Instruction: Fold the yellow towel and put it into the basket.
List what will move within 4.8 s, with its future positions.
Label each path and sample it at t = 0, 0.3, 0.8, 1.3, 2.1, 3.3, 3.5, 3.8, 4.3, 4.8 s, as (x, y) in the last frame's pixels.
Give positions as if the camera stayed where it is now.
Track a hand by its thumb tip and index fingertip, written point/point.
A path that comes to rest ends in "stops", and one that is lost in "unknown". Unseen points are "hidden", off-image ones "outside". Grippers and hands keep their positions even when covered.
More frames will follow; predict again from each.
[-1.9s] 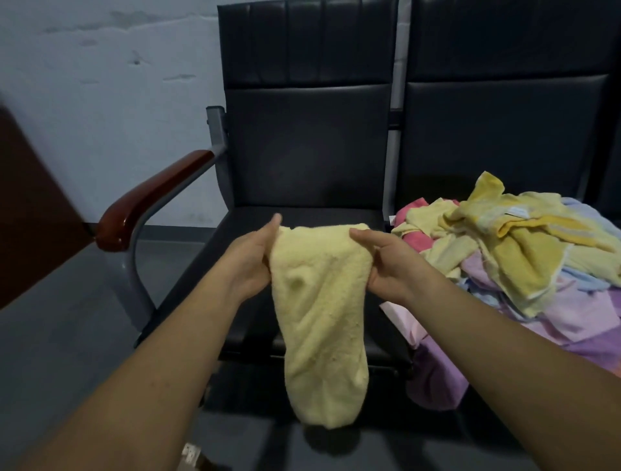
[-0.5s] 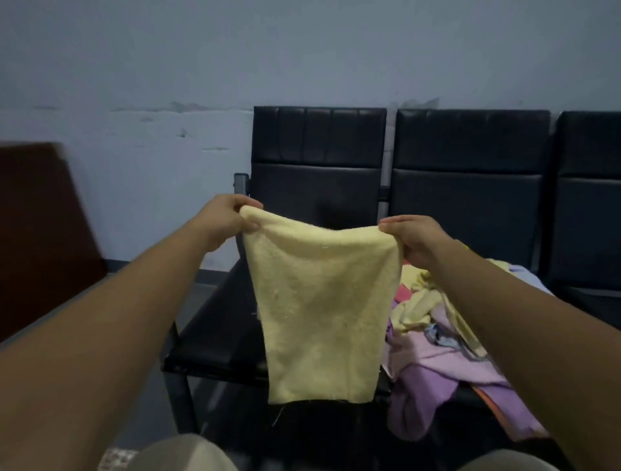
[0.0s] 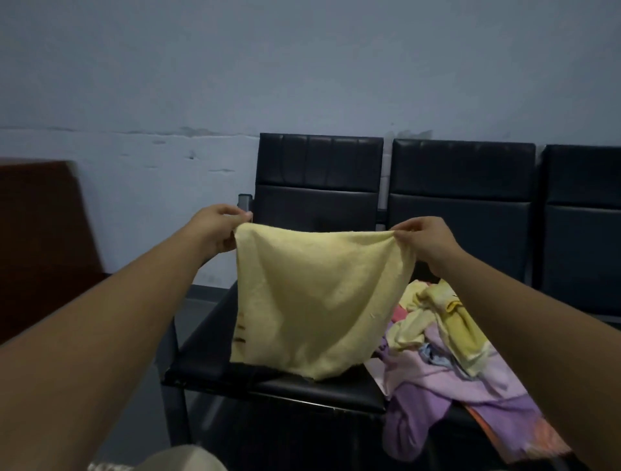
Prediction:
pale yellow towel with red and orange stripes: (318, 296) (331, 315) (313, 316) (296, 242) (291, 332) (281, 340) (278, 341) (275, 348) (293, 357) (294, 359)
left hand: (252, 214)/(249, 218) (257, 236)/(261, 226) (259, 238)/(254, 235) (233, 194)/(233, 187) (210, 306)/(215, 312) (242, 317)/(219, 323) (246, 337)/(230, 341) (237, 330)/(226, 330) (289, 321)/(284, 324) (272, 338)/(260, 344)
right hand: (396, 229)/(390, 231) (393, 231)/(389, 235) (375, 251)/(375, 250) (365, 205)/(365, 199) (353, 317)/(353, 319) (285, 339)/(293, 326) (280, 352)/(283, 334) (277, 362)/(281, 342) (300, 319)/(297, 334) (302, 351)/(303, 323)

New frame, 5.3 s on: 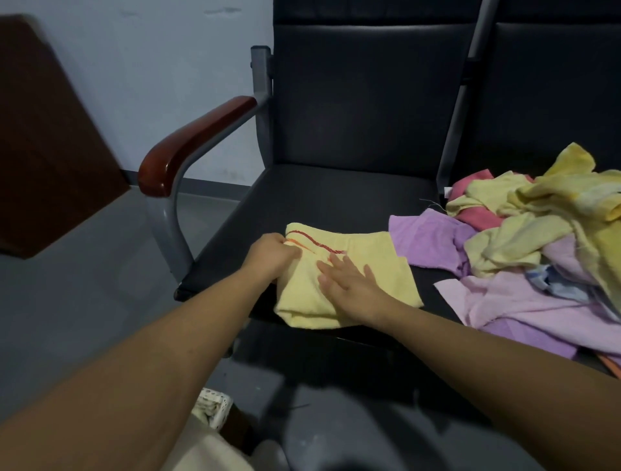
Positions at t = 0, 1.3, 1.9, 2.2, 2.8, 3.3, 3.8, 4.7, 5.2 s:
pale yellow towel with red and orange stripes: (330, 275) (304, 252) outside outside outside outside outside outside hidden
left hand: (296, 250)/(294, 251) (305, 217)/(295, 214) (53, 282)/(46, 276) outside outside outside outside (28, 363)/(22, 366) (329, 171)/(323, 173)
right hand: (320, 273)/(318, 259) (328, 225)/(326, 234) (83, 285)/(105, 288) (13, 454)/(54, 442) outside outside outside (70, 336)/(94, 305) (435, 169)/(441, 159)

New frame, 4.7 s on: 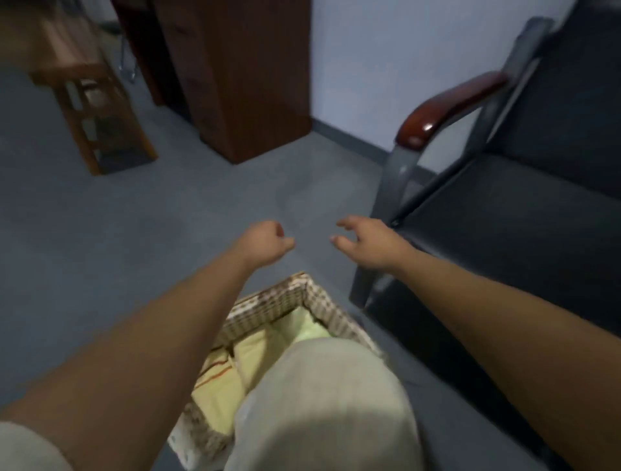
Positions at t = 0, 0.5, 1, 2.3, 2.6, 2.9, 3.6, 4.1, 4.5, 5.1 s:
left hand: (293, 241)/(283, 241) outside outside outside outside outside outside outside outside outside
right hand: (331, 236)/(338, 221) outside outside outside outside outside outside outside outside outside

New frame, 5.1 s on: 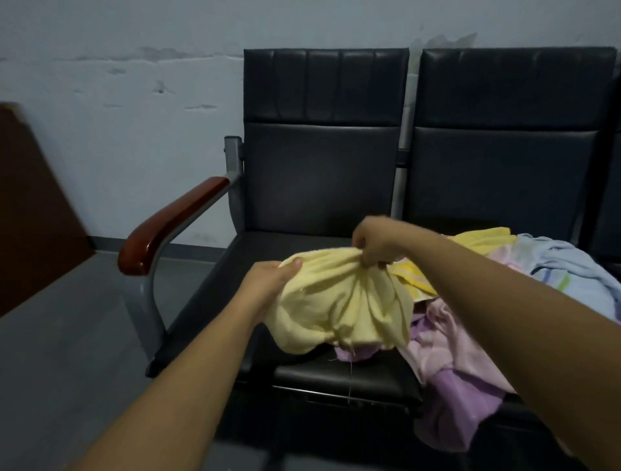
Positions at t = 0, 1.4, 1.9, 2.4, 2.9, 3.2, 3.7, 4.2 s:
plain pale yellow towel: (338, 303) (311, 336) (303, 318) (313, 243) (301, 214) (323, 272) (306, 233) (291, 281)
left hand: (304, 258)/(303, 275) (264, 309)/(241, 310) (248, 274)/(249, 277) (209, 155)/(225, 154) (134, 36)/(156, 59) (156, 65)/(177, 65) (169, 128)/(184, 126) (167, 155)/(142, 130)
right hand: (369, 257)/(360, 256) (341, 296)/(362, 301) (342, 266)/(328, 280) (376, 166)/(365, 143) (441, 99)/(424, 117) (421, 169)/(425, 165) (433, 152)/(409, 147) (398, 174)/(387, 158)

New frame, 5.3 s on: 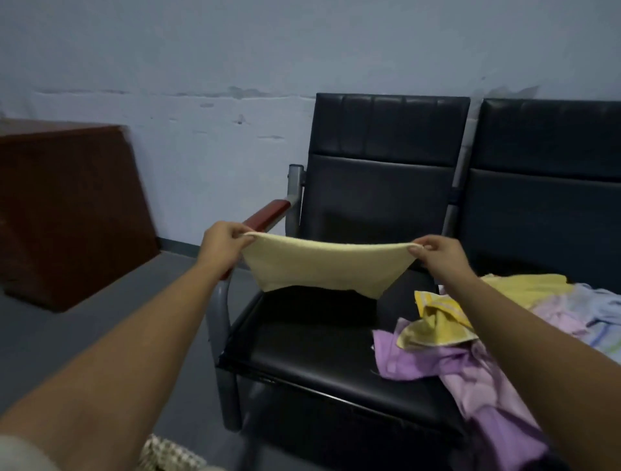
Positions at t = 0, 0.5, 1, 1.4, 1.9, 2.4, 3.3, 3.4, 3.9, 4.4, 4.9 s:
plain pale yellow towel: (328, 265) (323, 333) (320, 316) (313, 320) (313, 324) (322, 335) (322, 331) (316, 330) (330, 333) (329, 334) (270, 294)
left hand: (253, 239)/(254, 236) (249, 308)/(250, 316) (260, 278)/(258, 280) (273, 304)/(258, 304) (268, 311)/(254, 305) (317, 290)/(310, 291) (286, 319)/(280, 322) (276, 315)/(271, 317) (322, 299)/(318, 302) (320, 310)/(312, 317) (257, 282)/(256, 274)
right hand: (410, 248)/(408, 247) (407, 324)/(402, 325) (379, 280)/(381, 282) (322, 314)/(328, 305) (317, 330)/(320, 312) (330, 305)/(325, 322) (308, 342)/(308, 324) (296, 339)/(295, 322) (329, 309)/(332, 315) (343, 307)/(339, 315) (282, 273)/(280, 282)

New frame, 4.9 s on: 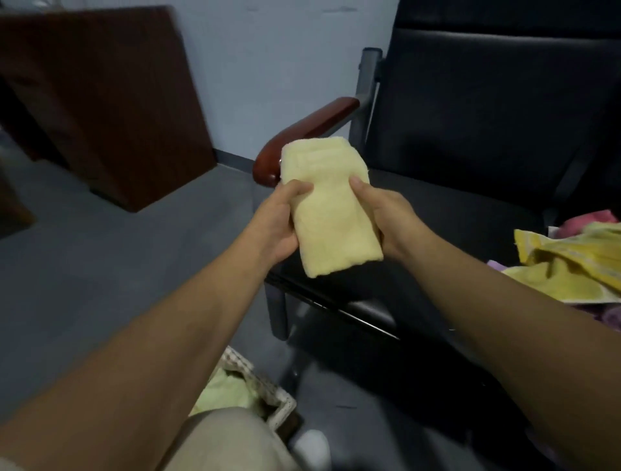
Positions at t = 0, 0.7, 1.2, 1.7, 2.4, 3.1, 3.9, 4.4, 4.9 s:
plain pale yellow towel: (330, 207) (199, 366) (211, 412) (208, 411) hidden hidden hidden hidden hidden
bright yellow towel with white bands: (568, 264) (568, 264) (568, 264) (568, 264) (568, 264) (568, 264) outside (538, 306) (513, 317)
purple towel: (533, 306) (533, 306) (533, 306) (533, 306) (533, 306) (545, 319) outside outside hidden
left hand: (314, 189)/(314, 181) (174, 356)/(175, 341) (185, 402)/(189, 397) (171, 402)/(166, 413) (357, 240)/(347, 232) (491, 315)/(493, 304) (518, 258)/(522, 260) (493, 276)/(466, 289) (488, 254)/(494, 249)
right hand: (348, 181)/(344, 194) (194, 338)/(202, 340) (214, 381)/(225, 358) (206, 382)/(218, 376) (433, 236)/(441, 219) (564, 322)/(557, 310) (522, 293)/(518, 293) (529, 269)/(535, 272) (538, 276)/(521, 275)

